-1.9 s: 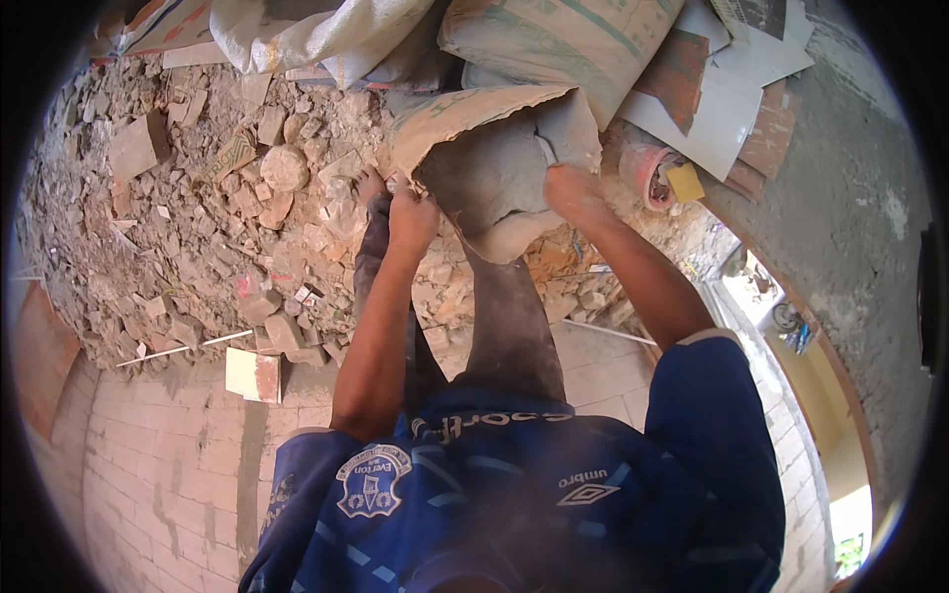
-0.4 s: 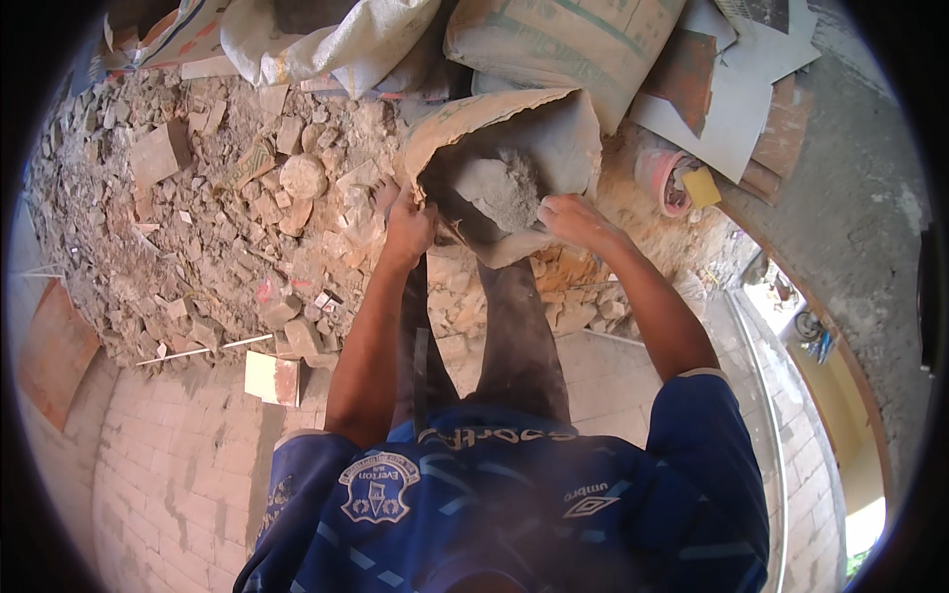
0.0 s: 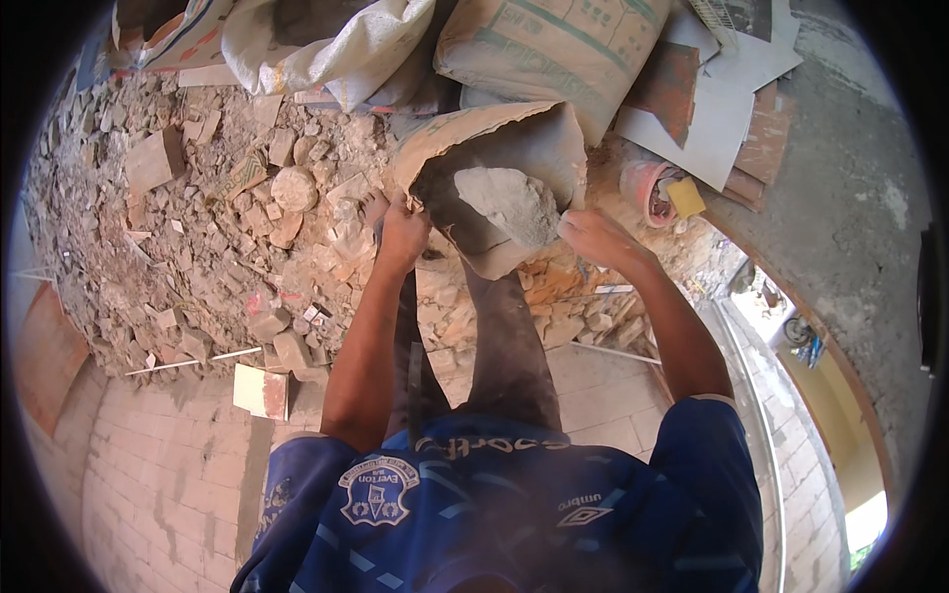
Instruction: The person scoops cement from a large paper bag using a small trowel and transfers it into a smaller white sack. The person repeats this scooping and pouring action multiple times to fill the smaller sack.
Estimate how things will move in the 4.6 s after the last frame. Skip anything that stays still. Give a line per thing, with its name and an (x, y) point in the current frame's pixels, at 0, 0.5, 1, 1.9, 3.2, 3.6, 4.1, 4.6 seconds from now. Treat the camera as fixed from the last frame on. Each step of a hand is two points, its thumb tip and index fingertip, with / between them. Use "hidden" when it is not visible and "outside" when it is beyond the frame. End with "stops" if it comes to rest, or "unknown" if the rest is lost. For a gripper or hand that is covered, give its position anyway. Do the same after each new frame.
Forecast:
small metal trowel with wooden handle: (528, 213) (512, 146) outside (531, 148) (475, 208) (517, 227) (440, 30) outside
right hand: (566, 224)/(572, 232) (577, 156)/(599, 171) outside (546, 182)/(549, 188) (500, 222)/(505, 231) (561, 244)/(566, 252) (496, 52)/(514, 53) outside

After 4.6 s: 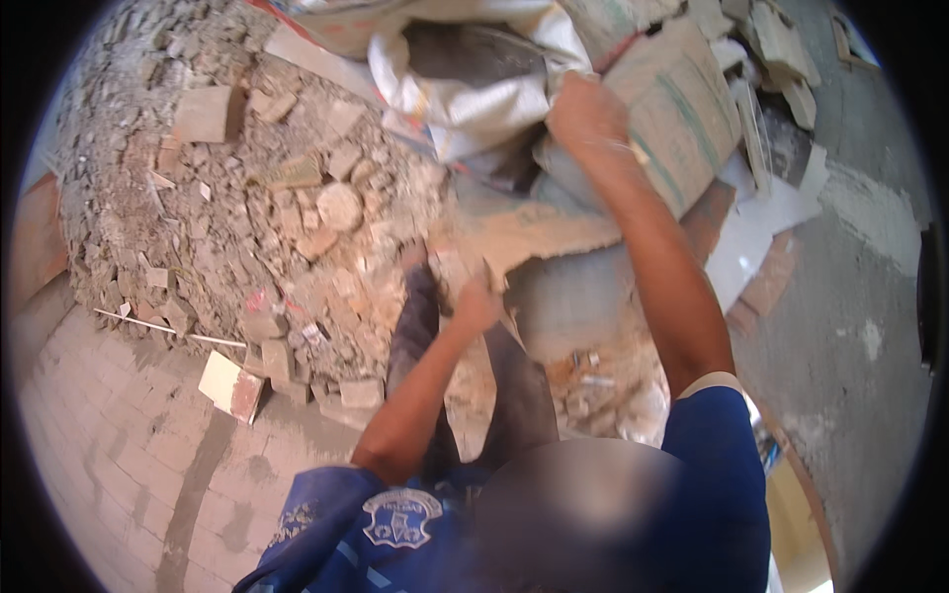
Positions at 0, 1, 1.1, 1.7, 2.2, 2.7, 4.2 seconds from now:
small metal trowel with wooden handle: (546, 71) (594, 260) (585, 262) (578, 282) (546, 313) (529, 322) (576, 327)
right hand: (566, 98)/(573, 91) (589, 293)/(587, 295) (582, 295)/(580, 296) (576, 316)/(573, 317) (564, 329)/(562, 329) (549, 335)/(549, 337) (604, 346)/(605, 361)

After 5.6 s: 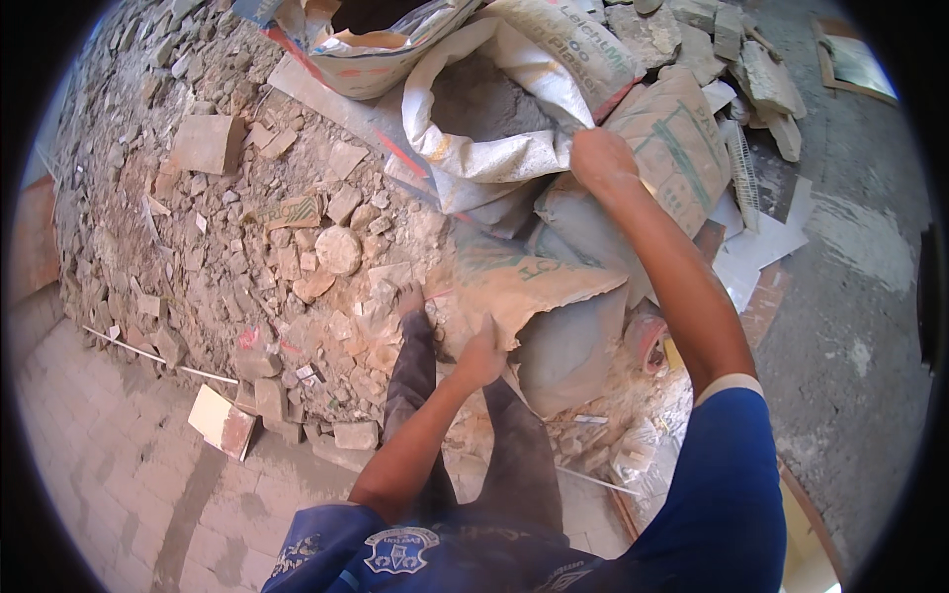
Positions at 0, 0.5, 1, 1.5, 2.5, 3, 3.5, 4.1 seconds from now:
small metal trowel with wooden handle: (555, 122) (629, 186) (605, 350) (611, 362) (652, 229) (660, 220) stops
open brown paper cement bag: (541, 314) (540, 322) (521, 328) (520, 333) (486, 310) (520, 333) (502, 334) (497, 330)
left hand: (501, 349)/(483, 312) (509, 366)/(476, 320) (498, 339)/(473, 319) (472, 301)/(454, 269) (442, 293)/(430, 296) (476, 299)/(450, 319) (458, 303)/(435, 320) (453, 305)/(427, 326)
right hand: (587, 148)/(587, 147) (611, 230)/(631, 238) (561, 366)/(581, 367) (595, 362)/(578, 364) (647, 269)/(648, 266) (580, 325)/(597, 316) (613, 357)/(592, 360) (541, 303)/(546, 309)

